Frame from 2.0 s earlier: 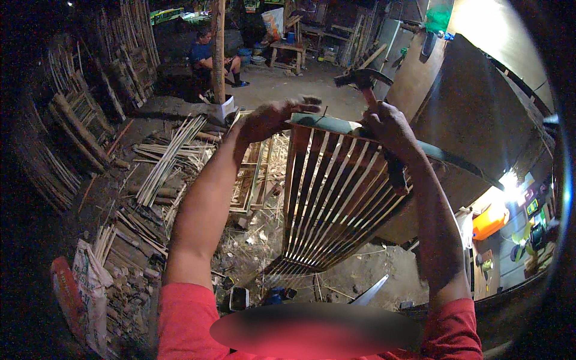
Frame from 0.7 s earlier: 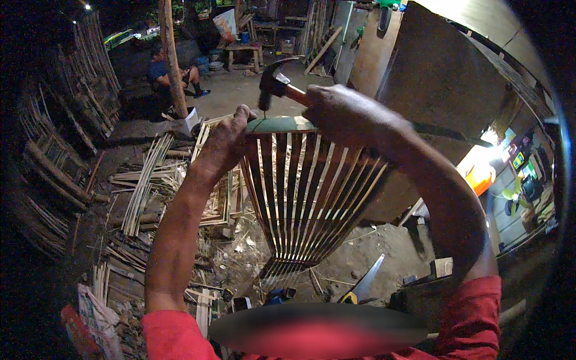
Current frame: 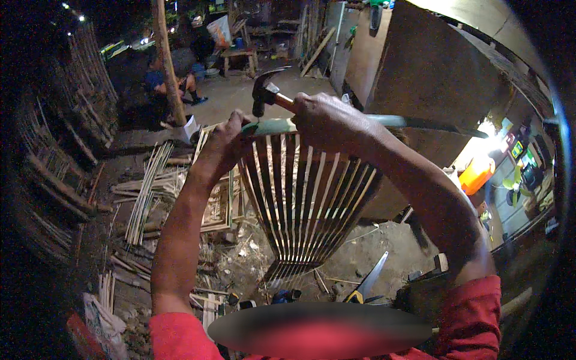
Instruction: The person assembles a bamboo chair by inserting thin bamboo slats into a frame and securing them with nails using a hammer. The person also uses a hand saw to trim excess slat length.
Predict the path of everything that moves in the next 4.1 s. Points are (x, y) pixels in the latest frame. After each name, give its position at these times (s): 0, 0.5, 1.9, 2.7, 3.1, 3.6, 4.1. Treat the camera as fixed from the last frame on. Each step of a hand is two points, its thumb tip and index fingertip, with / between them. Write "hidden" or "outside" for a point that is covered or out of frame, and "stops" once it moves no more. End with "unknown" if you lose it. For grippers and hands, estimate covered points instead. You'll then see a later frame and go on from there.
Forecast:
claw hammer: (282, 100) (304, 41) (402, 95) (436, 107) (443, 93) (441, 95) (452, 95)
slatted bamboo chair panel: (301, 191) (302, 189) (347, 185) (357, 181) (356, 183) (354, 183) (350, 182)
left hand: (242, 131)/(246, 122) (244, 123)/(246, 121) (389, 119)/(381, 111) (381, 110)/(378, 107) (381, 117)/(376, 115) (381, 117)/(376, 116) (377, 131)/(378, 116)
right hand: (301, 113)/(304, 107) (298, 98)/(304, 91) (395, 101)/(384, 105) (438, 115)/(430, 101) (447, 120)/(444, 88) (438, 121)/(428, 89) (451, 116)/(447, 96)

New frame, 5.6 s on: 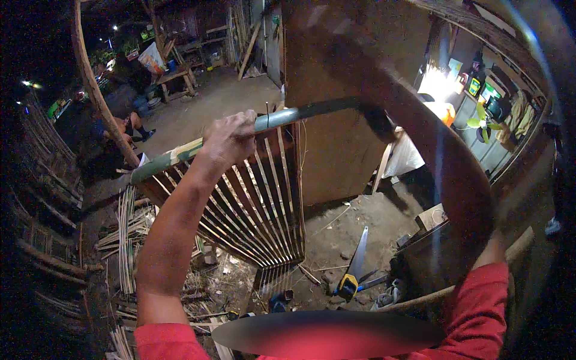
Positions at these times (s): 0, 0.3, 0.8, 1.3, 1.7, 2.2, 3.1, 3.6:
claw hammer: (315, 22) (303, 2) (286, 3) (293, 79) (286, 93) (301, 36) (322, 189) (326, 231)
slatted bamboo chair panel: (252, 193) (248, 189) (247, 190) (246, 190) (246, 192) (245, 191) (250, 191) (232, 166)
left hand: (246, 140)/(250, 121) (244, 138)/(248, 115) (243, 124)/(243, 119) (244, 126)/(243, 118) (244, 126)/(243, 120) (244, 124)/(244, 118) (231, 129)/(242, 109) (285, 171)/(285, 166)
right hand: (296, 93)/(292, 87) (304, 75)/(297, 67) (301, 77)/(295, 70) (300, 99)/(293, 91) (300, 97)/(287, 87) (297, 81)/(290, 75) (318, 193)/(314, 189) (320, 230)/(319, 230)

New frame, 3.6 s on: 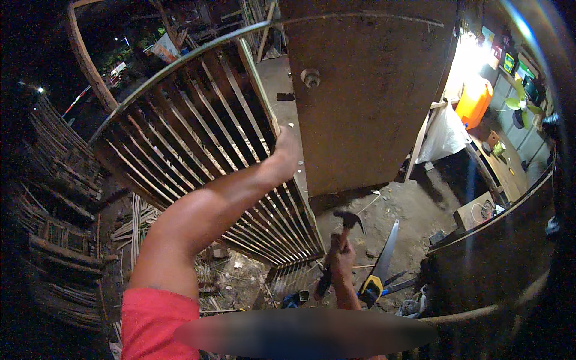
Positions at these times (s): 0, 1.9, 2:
slatted bamboo chair panel: (216, 153) (291, 217) (292, 217)
left hand: (287, 157)/(288, 150) (268, 337)/(268, 336) (268, 335)/(268, 334)
right hand: (335, 237)/(335, 236) (335, 196)/(343, 185) (336, 198)/(344, 187)

